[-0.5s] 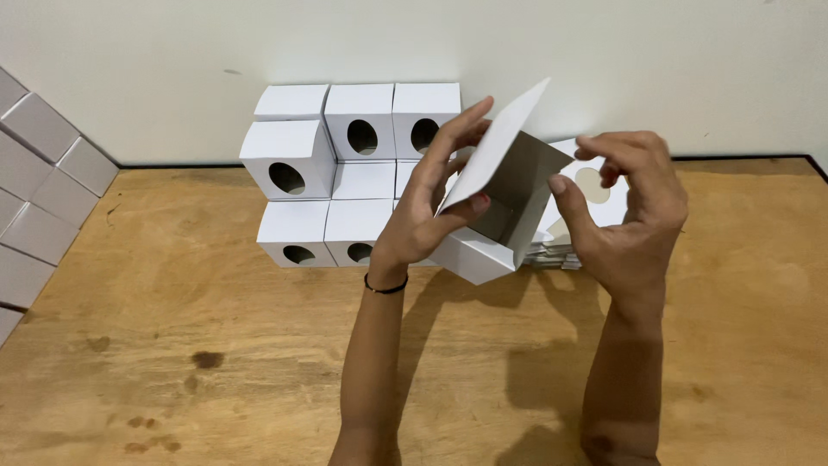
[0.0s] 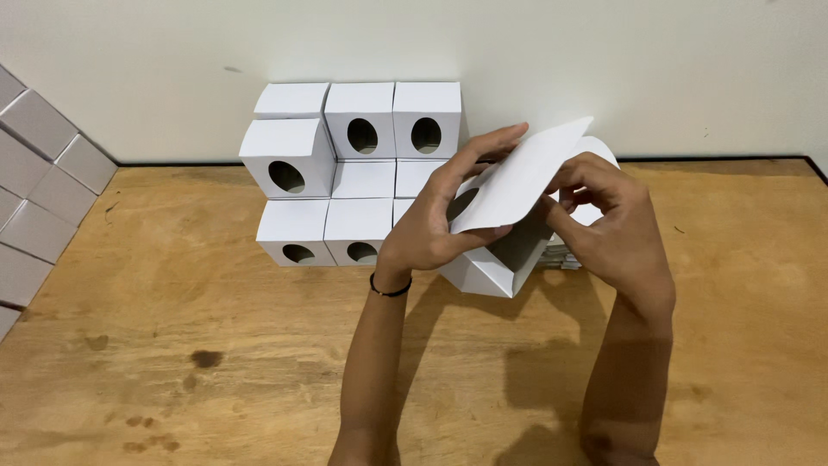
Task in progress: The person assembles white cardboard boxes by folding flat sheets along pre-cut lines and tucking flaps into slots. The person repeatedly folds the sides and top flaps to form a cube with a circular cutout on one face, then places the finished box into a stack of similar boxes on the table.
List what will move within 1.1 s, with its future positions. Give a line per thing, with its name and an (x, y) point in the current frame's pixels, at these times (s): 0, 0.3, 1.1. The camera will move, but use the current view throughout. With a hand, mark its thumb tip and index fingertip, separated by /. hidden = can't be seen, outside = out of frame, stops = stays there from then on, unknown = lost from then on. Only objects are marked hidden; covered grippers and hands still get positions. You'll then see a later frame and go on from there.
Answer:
white cardboard box with oval cutout: (507, 217) (518, 232) (514, 236)
left hand: (512, 227)/(520, 132) (514, 247)/(543, 153) (519, 246)/(547, 164)
right hand: (544, 198)/(545, 199) (555, 218)/(558, 213) (541, 202)/(540, 189)

